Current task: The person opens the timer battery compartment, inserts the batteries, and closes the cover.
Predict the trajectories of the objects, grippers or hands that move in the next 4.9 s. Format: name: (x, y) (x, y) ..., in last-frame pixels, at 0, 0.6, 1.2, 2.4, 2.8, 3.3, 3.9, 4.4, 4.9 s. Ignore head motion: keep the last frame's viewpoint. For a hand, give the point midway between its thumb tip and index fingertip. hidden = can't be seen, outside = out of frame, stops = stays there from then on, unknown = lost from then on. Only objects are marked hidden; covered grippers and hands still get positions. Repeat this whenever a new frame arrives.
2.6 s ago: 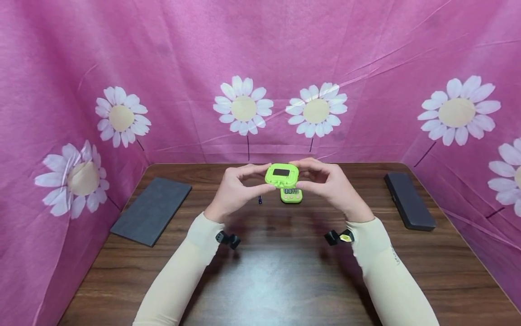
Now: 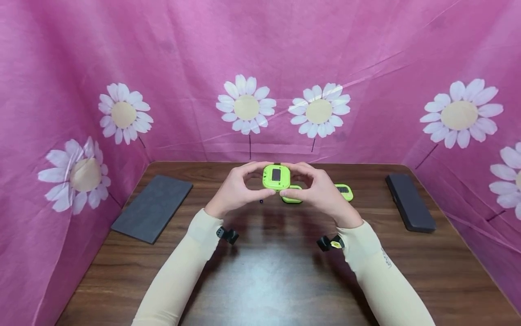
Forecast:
lime green digital timer: (276, 177) (277, 179) (276, 176) (267, 167) (265, 166) (240, 155) (225, 148) stops
lime green battery cover: (286, 176) (287, 178) (287, 179) (299, 231) stops
small dark battery: (261, 201) (261, 201) (261, 201) (261, 201) (261, 201) (261, 201) (260, 195) (260, 195) (263, 168)
left hand: (280, 179) (281, 180) (280, 179) (269, 168) (268, 168) (243, 156) (227, 149) (226, 148) (230, 150)
right hand: (286, 179) (290, 174) (291, 173) (305, 231) (306, 231) (281, 207) (263, 198) (264, 196) (269, 172)

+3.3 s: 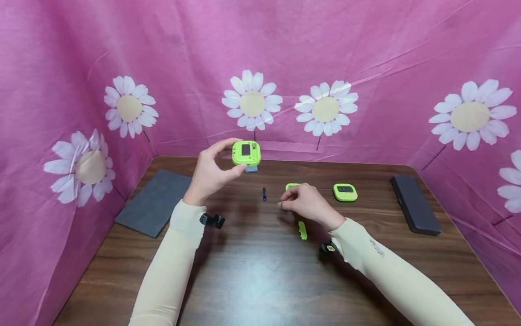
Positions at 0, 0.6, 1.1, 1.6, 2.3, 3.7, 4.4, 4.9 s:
lime green digital timer: (246, 152) (231, 145) (230, 144) (234, 145) (261, 158) (263, 160) (256, 154) (256, 154)
small dark battery: (265, 194) (264, 193) (265, 192) (270, 166) (274, 156) (272, 158) (264, 152) (264, 153)
left hand: (248, 153) (233, 145) (232, 145) (236, 147) (264, 159) (266, 161) (259, 155) (259, 155)
right hand: (285, 205) (267, 196) (268, 194) (274, 169) (279, 158) (274, 155) (300, 218) (306, 233)

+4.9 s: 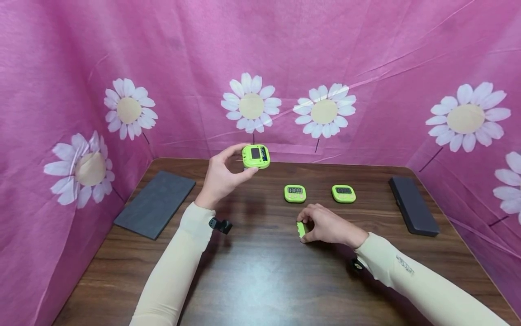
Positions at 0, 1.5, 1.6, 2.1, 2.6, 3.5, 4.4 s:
lime green digital timer: (256, 156) (258, 157) (258, 157) (258, 156) (258, 156) (264, 160) (265, 162)
lime green battery cover: (301, 230) (279, 151) (275, 150) (267, 153) (267, 154) (272, 159) (274, 161)
left hand: (258, 157) (260, 158) (260, 158) (259, 156) (259, 156) (265, 162) (268, 165)
right hand: (305, 234) (283, 152) (280, 150) (271, 151) (270, 152) (279, 153) (278, 166)

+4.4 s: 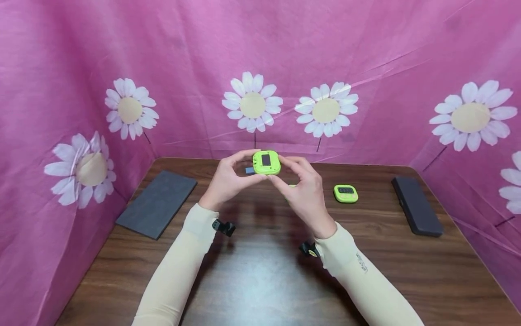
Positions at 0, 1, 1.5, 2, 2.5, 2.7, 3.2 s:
lime green digital timer: (266, 162) (272, 161) (271, 160) (271, 164) (259, 171) (255, 184) (252, 193)
left hand: (270, 164) (269, 162) (270, 162) (270, 166) (260, 174) (255, 187) (252, 196)
right hand: (279, 166) (284, 163) (285, 160) (282, 167) (270, 174) (265, 186) (262, 197)

